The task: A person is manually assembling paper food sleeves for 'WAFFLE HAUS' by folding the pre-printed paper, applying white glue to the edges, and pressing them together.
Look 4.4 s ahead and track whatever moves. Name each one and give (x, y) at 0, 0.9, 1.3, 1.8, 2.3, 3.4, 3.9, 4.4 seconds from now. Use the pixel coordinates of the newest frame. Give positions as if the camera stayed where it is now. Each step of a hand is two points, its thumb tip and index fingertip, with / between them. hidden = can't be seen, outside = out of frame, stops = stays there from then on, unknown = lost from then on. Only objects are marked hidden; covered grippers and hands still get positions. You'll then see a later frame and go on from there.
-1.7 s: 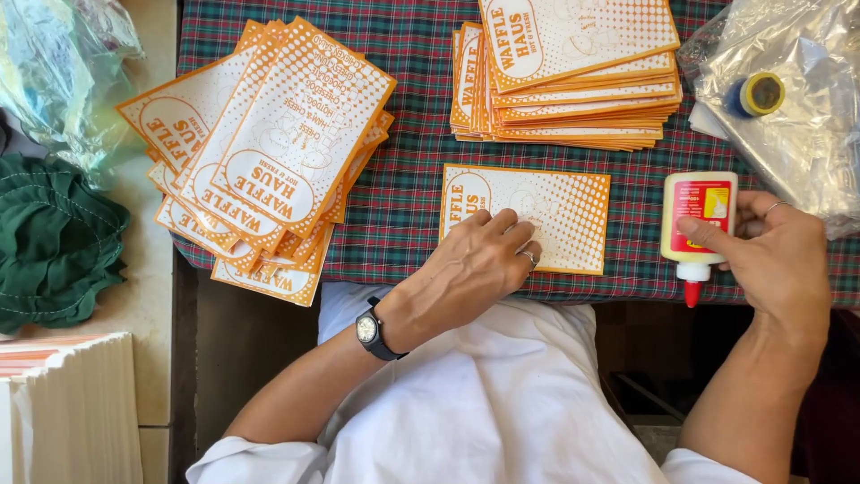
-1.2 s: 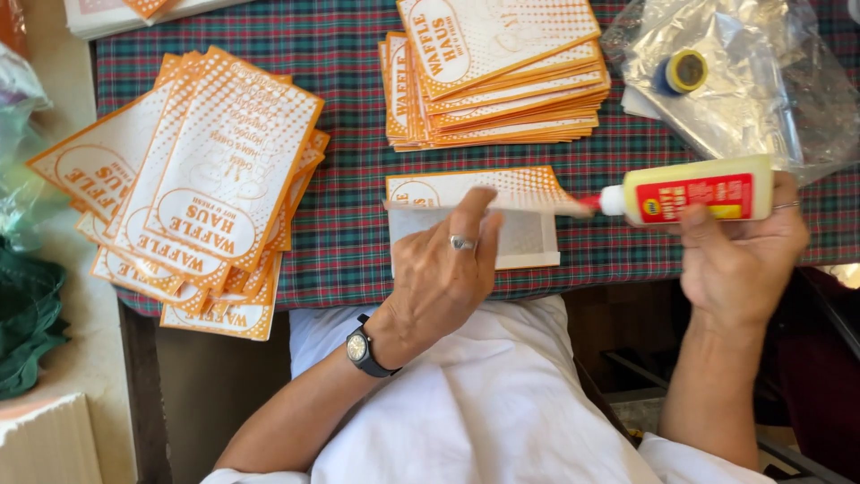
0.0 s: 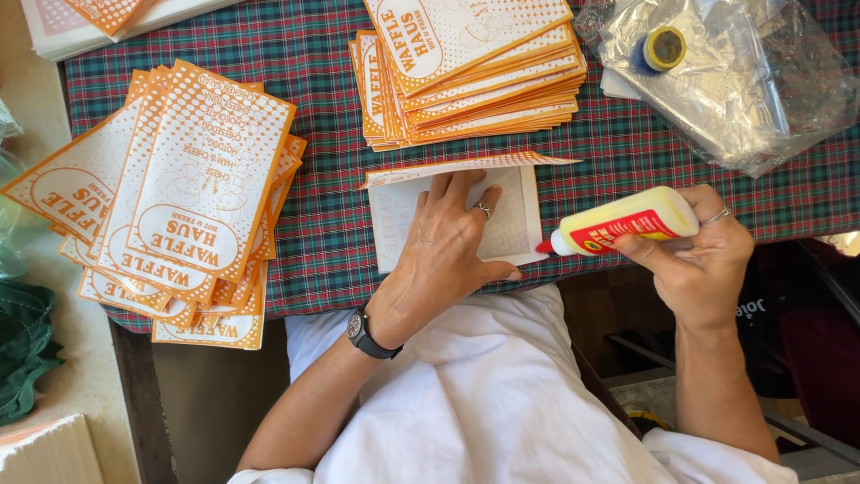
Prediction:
white glue bottle with red tip: (622, 223) (508, 256) (470, 261) (637, 173) (642, 182) stops
orange and white paper waffle sleeve: (457, 212) (454, 198) (443, 198) (456, 211) (455, 212) (454, 212) (451, 211) (458, 222)
left hand: (515, 280)/(494, 196) (478, 207)/(491, 196) (454, 184)/(479, 198) (458, 298)/(454, 301) (418, 266)/(427, 257) (436, 258)/(430, 253) (403, 206)/(405, 161) (500, 313)/(483, 226)
right hand: (621, 239)/(655, 206) (510, 267)/(536, 238) (483, 276)/(513, 230) (656, 159)/(696, 118) (527, 248)/(515, 249) (538, 249)/(520, 159) (533, 247)/(521, 162) (542, 88)/(486, 33)

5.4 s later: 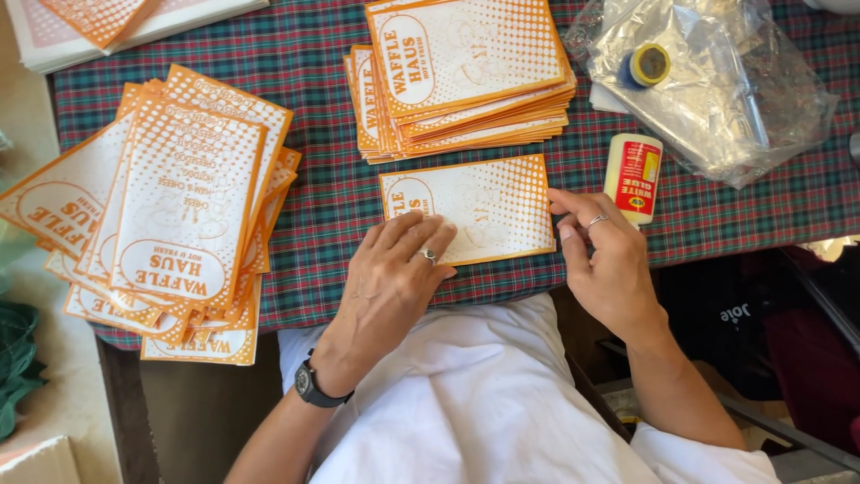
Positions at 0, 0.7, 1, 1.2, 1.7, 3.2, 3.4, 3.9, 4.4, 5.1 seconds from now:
white glue bottle with red tip: (633, 183) (633, 183) (633, 183) (635, 187) (657, 167) (619, 168) (623, 175) (664, 177) (624, 152) (655, 243)
left hand: (455, 267)/(458, 229) (444, 228)/(435, 214) (529, 237)/(532, 214) (526, 218)/(513, 167) (530, 260)/(498, 198) (535, 272)/(507, 163) (540, 254)/(515, 164) (539, 268)/(514, 159) (527, 284)/(504, 162) (523, 278)/(511, 160)
right hand: (568, 228)/(550, 190) (562, 224)/(528, 223) (616, 182)/(607, 162) (617, 191)/(667, 144) (636, 176)/(668, 156) (649, 198)/(649, 189) (615, 202)/(672, 141) (651, 195)/(690, 154) (604, 165)/(653, 146) (643, 264)/(683, 235)

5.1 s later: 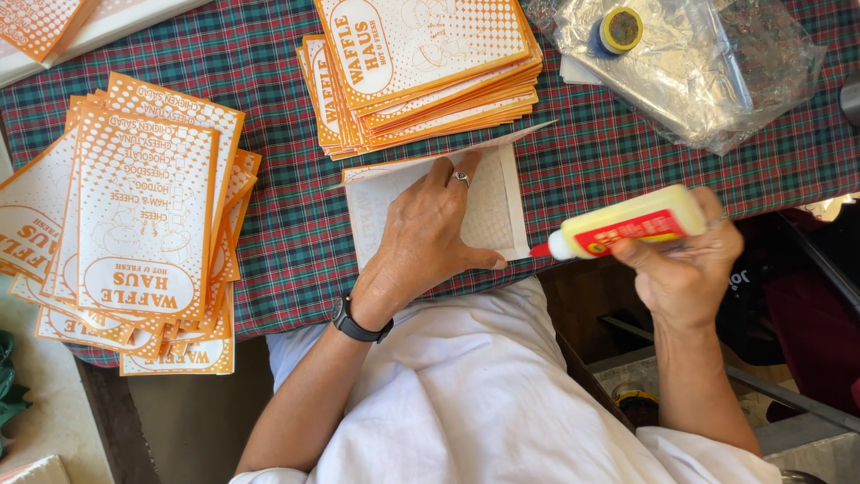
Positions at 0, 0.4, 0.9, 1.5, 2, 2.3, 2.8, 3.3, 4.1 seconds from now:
white glue bottle with red tip: (629, 225) (633, 227) (565, 234) (469, 241) (620, 169) stops
orange and white paper waffle sleeve: (435, 207) (437, 201) (433, 193) (419, 190) (430, 207) (431, 207) (428, 205) (432, 207) (426, 203)
left hand: (500, 269)/(476, 149) (498, 247)/(477, 150) (459, 214)/(469, 169) (446, 176)/(462, 200) (420, 283)/(412, 291) (392, 266)/(401, 258) (381, 261)/(398, 250) (388, 273)/(402, 265) (407, 190)/(402, 154)
right hand: (619, 247)/(659, 214) (621, 247)/(670, 226) (554, 256)/(596, 232) (465, 269)/(493, 231) (615, 149)/(648, 117) (511, 239)/(500, 246) (510, 240)/(500, 245) (511, 234)/(505, 220) (513, 240)/(492, 150)

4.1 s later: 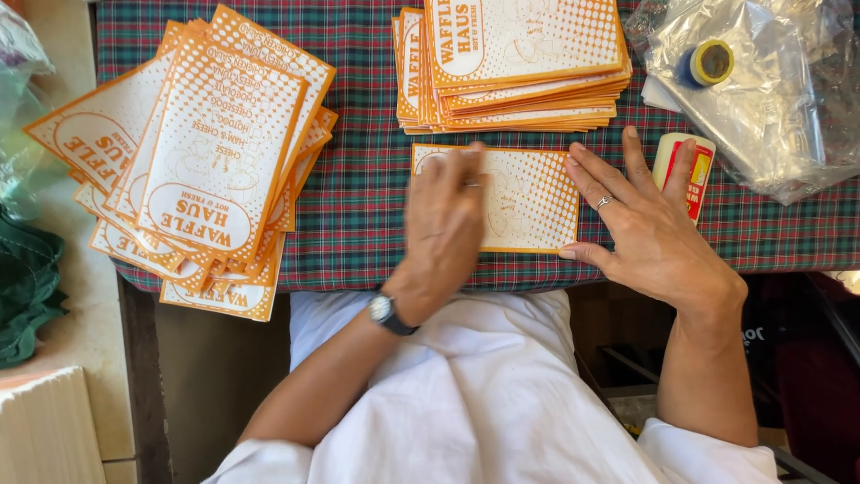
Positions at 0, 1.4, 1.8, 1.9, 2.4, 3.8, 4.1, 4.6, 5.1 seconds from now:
orange and white paper waffle sleeve: (494, 199) (202, 159) (216, 148) stops
orange and white paper waffle sleeve: (524, 27) (524, 27) (524, 27) (524, 27) (516, 55) (470, 193) (464, 192) stops
left hand: (473, 183)/(476, 148) (179, 190)/(175, 165) (416, 172)/(357, 126) (469, 165)/(438, 112) (529, 109)/(517, 113) (508, 218)/(546, 194) (529, 194)/(540, 159) (545, 195)/(546, 165) (551, 246)/(542, 152)

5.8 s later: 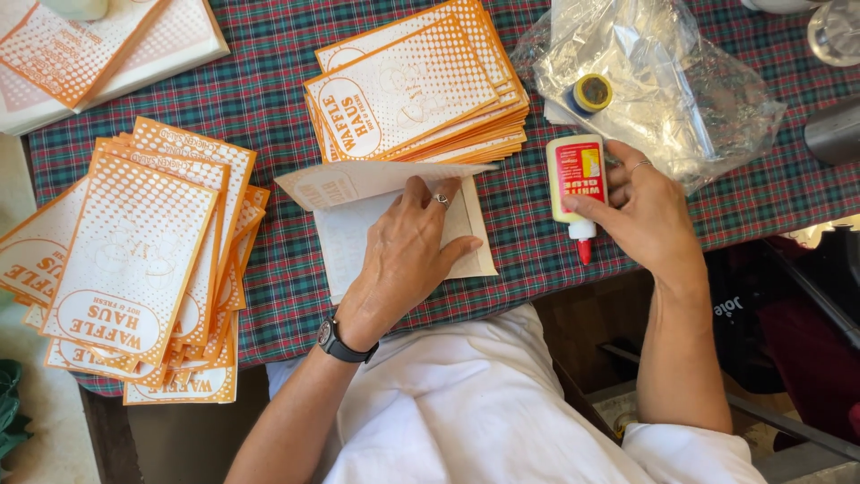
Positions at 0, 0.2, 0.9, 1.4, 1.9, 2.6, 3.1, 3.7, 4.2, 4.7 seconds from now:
white glue bottle with red tip: (578, 186) (585, 176) (538, 155) (566, 237) (573, 240) (415, 281) (575, 182) (568, 184) stops
orange and white paper waffle sleeve: (400, 226) (401, 228) (399, 216) (401, 219) (403, 220) (406, 202) (387, 234) (407, 229) stops
left hand: (477, 247)/(453, 179) (473, 264)/(450, 176) (467, 285)/(447, 174) (461, 288)/(446, 176) (459, 270)/(445, 183) (436, 217)/(451, 193) (443, 318)/(455, 311) (364, 286)/(376, 279) (361, 283)/(373, 276) (371, 287)/(373, 287)
right hand: (569, 198)/(607, 150) (569, 197)/(594, 161) (519, 175)/(552, 147) (556, 259)/(583, 226) (557, 260)/(590, 238) (397, 303)/(418, 266) (587, 169)/(596, 135) (486, 260)/(476, 266) (486, 259)/(478, 265) (487, 255)/(474, 225)

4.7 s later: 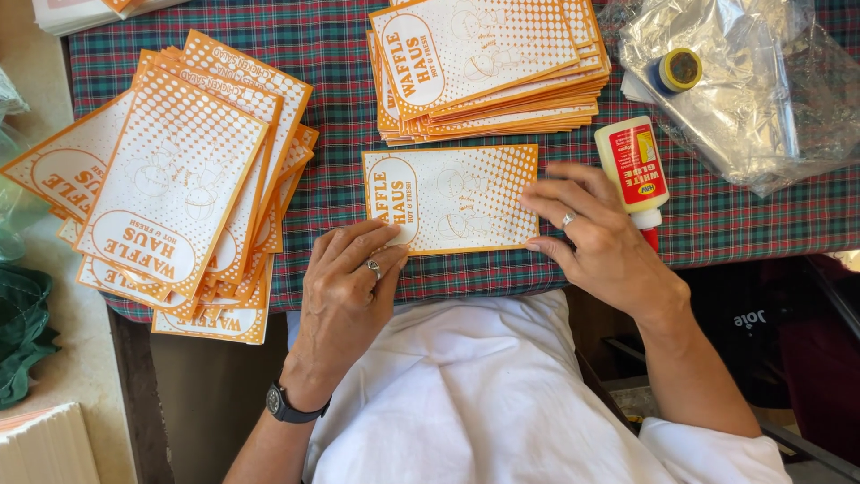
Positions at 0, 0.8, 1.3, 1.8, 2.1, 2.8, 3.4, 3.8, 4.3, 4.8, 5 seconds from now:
white glue bottle with red tip: (634, 171) (634, 171) (634, 171) (634, 171) (634, 171) (634, 171) (630, 169) (637, 157) (620, 137) (627, 217) (664, 222)
orange and white paper waffle sleeve: (451, 200) (444, 199) (453, 233) (225, 148) (212, 144) stops
orange and white paper waffle sleeve: (474, 46) (474, 46) (471, 47) (470, 210) (472, 206) (487, 205) (463, 182) (464, 172) (462, 171) (457, 159) (459, 160)
left hand: (405, 253)/(407, 253) (363, 184)/(365, 148) (456, 286)/(483, 233) (191, 142)/(148, 71) (468, 268)/(474, 205) (453, 213)/(476, 201) (517, 201)/(501, 157) (523, 245)/(500, 151) (522, 268)/(497, 148) (519, 272)/(497, 146) (527, 260)/(501, 154)
right hand: (529, 235)/(520, 202) (532, 243)/(526, 152) (545, 101)/(509, 60) (516, 256)/(512, 221) (576, 218)/(559, 183) (553, 219)/(514, 222) (622, 179)/(661, 148) (612, 180)/(654, 143) (596, 159)/(636, 130) (610, 239)/(647, 207) (642, 244)/(678, 214)

